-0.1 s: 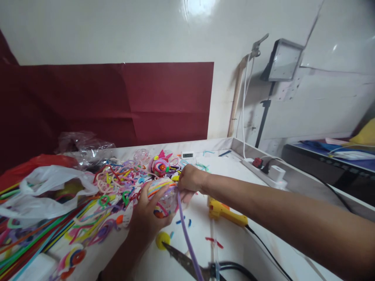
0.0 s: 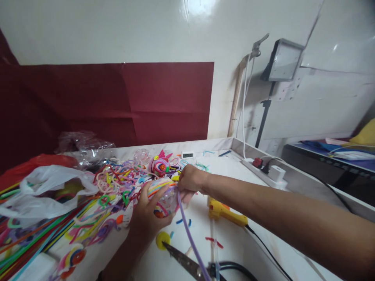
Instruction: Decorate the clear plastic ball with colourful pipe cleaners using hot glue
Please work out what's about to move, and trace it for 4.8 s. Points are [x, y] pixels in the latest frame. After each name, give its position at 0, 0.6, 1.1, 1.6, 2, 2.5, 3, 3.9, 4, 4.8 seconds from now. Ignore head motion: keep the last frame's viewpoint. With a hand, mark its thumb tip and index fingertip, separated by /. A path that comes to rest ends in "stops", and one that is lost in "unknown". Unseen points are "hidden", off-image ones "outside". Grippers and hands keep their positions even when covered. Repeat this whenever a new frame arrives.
clear plastic ball decorated with pipe cleaners: [162, 198] [161, 197] [162, 197] [162, 197] [163, 197] [163, 197] [166, 200] [172, 205] [172, 206] [173, 209]
long purple pipe cleaner: [205, 231] [206, 228] [193, 231] [186, 230] [170, 228] [170, 224] [176, 224] [184, 228] [182, 231] [182, 239]
left hand: [168, 208]/[166, 188] [168, 206]/[164, 186] [168, 205]/[165, 185] [168, 206]/[165, 186] [170, 205]/[165, 186] [168, 209]/[163, 187] [170, 213]/[166, 194] [173, 223]/[169, 202] [173, 223]/[170, 201] [177, 224]/[176, 194]

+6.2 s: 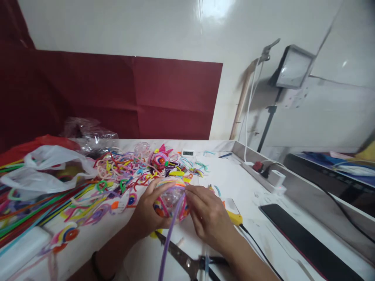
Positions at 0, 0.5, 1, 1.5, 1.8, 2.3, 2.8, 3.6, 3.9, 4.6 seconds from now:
long purple pipe cleaner: [169, 234] [172, 230] [176, 227] [176, 228] [174, 228] [174, 227] [170, 226] [172, 224] [171, 225] [181, 228]
left hand: [173, 215]/[173, 184] [178, 218]/[175, 186] [176, 218]/[167, 177] [177, 218]/[167, 179] [178, 219]/[171, 181] [174, 217]/[179, 188] [177, 215]/[182, 190] [177, 220]/[180, 190] [177, 216]/[182, 191] [176, 208]/[180, 188]
right hand: [192, 205]/[181, 194] [192, 204]/[183, 195] [192, 203]/[183, 194] [191, 201]/[182, 194] [191, 202]/[182, 194] [191, 202]/[180, 195] [191, 202]/[179, 197] [190, 199]/[180, 197] [189, 199]/[180, 196] [187, 197]/[180, 196]

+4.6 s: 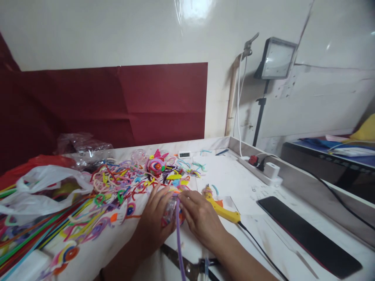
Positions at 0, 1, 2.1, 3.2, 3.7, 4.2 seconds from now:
long purple pipe cleaner: [179, 235] [180, 238] [146, 234] [147, 233] [139, 232] [118, 222]
left hand: [173, 215]/[175, 195] [178, 208]/[177, 195] [168, 200]/[174, 196] [167, 200]/[175, 196] [162, 203]/[169, 199] [153, 197]/[162, 195]
right hand: [182, 203]/[175, 203] [179, 203]/[175, 209] [179, 203]/[174, 204] [192, 194]/[185, 191] [195, 210]/[187, 213] [196, 213]/[192, 220]

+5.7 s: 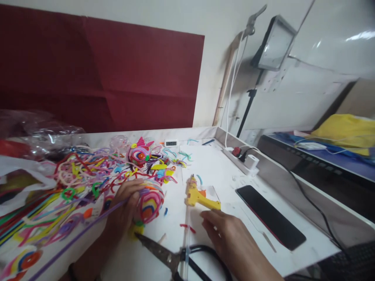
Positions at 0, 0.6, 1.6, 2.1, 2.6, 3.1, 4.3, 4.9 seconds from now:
long purple pipe cleaner: [82, 233] [78, 248] [85, 254] [94, 248] [99, 242] [105, 239] [109, 226] [107, 228]
yellow hot glue gun: [198, 197] [191, 194] [194, 204] [179, 203] [175, 200] [176, 195] [170, 189] [172, 188]
right hand: [209, 221]/[200, 219] [207, 203]/[195, 192] [199, 215]/[193, 205] [185, 212]/[182, 220] [184, 206]/[181, 214] [184, 204]/[182, 211] [174, 200]/[177, 207] [175, 200]/[175, 204]

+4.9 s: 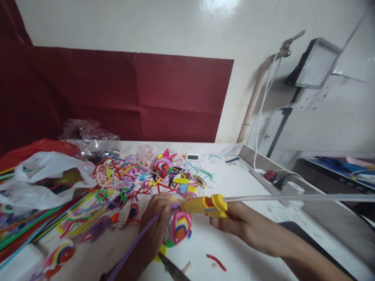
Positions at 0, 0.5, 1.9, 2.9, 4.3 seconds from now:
long purple pipe cleaner: [139, 237] [140, 237] [148, 238] stops
yellow hot glue gun: [207, 206] [208, 206] [209, 203] [205, 206] [215, 232]
right hand: [210, 221]/[207, 225] [210, 219]/[211, 226] [216, 222]/[220, 220] [213, 220]/[210, 222] [230, 240]/[213, 226]

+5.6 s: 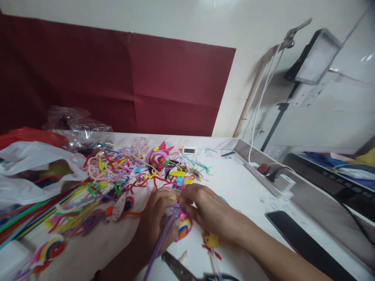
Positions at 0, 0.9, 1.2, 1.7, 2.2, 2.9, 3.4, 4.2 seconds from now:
long purple pipe cleaner: [162, 238] [162, 236] [158, 236] [153, 237] [151, 236] [152, 242] [158, 251] [147, 260]
left hand: [174, 216]/[178, 206] [176, 217]/[178, 206] [175, 211]/[179, 205] [175, 211]/[178, 203] [172, 208]/[174, 201] [179, 215]/[176, 195] [170, 230]/[170, 182] [177, 229]/[169, 179]
right hand: [185, 203]/[182, 212] [188, 214]/[181, 215] [184, 211]/[177, 209] [182, 212]/[180, 207] [181, 212]/[180, 203] [185, 211]/[183, 202] [188, 213]/[186, 202] [186, 217]/[186, 205]

